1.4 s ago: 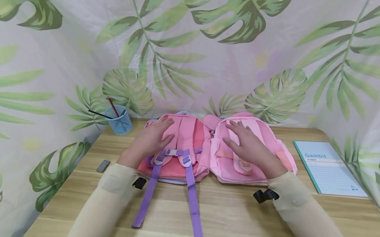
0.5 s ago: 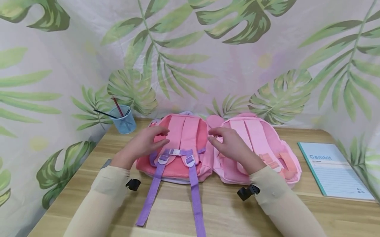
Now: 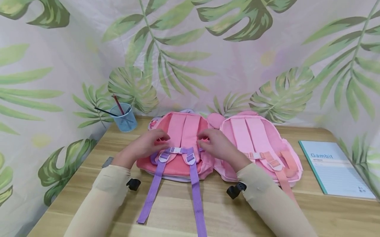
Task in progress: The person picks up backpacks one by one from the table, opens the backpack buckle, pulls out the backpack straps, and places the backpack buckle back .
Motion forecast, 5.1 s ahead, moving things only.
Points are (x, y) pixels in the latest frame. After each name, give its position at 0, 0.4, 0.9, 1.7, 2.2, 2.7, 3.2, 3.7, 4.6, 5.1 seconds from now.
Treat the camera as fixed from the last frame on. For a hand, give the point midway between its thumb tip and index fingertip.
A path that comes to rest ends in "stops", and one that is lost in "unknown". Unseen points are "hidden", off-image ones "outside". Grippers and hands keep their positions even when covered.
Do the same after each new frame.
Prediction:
left hand: (162, 144) (164, 147) (166, 150) (167, 150) (168, 151) (169, 151) (167, 149) (166, 147) stops
right hand: (191, 140) (179, 146) (174, 150) (173, 152) (174, 152) (174, 151) (175, 149) (174, 147) (177, 146) (180, 150)

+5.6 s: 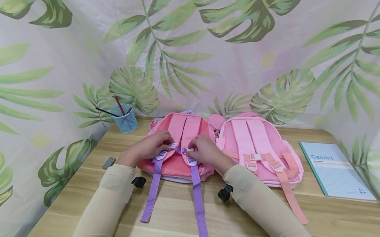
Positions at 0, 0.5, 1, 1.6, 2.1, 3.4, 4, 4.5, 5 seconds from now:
left hand: (166, 146) (164, 144) (163, 141) (162, 139) stops
right hand: (181, 151) (176, 148) (172, 146) (170, 146) (169, 145) (172, 136) (169, 138) (166, 138) (164, 138)

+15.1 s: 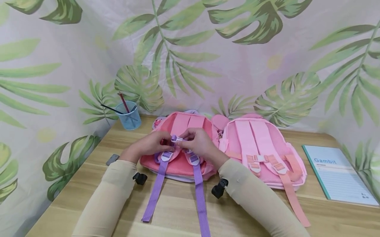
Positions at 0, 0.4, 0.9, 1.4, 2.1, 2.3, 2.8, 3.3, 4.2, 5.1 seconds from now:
left hand: (168, 148) (169, 149) (170, 150) (170, 149) (173, 140) stops
right hand: (171, 141) (173, 139) (174, 139) (175, 137) (177, 138) (179, 139) (178, 142) (178, 141) (180, 142) (176, 141)

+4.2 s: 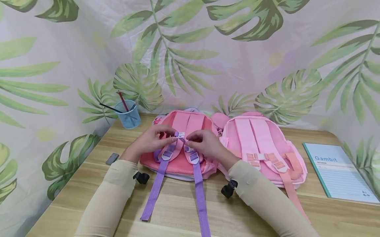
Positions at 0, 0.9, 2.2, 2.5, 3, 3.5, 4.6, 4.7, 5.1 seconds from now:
left hand: (170, 138) (169, 138) (173, 141) (173, 144) (171, 148) (171, 149) (174, 136) stops

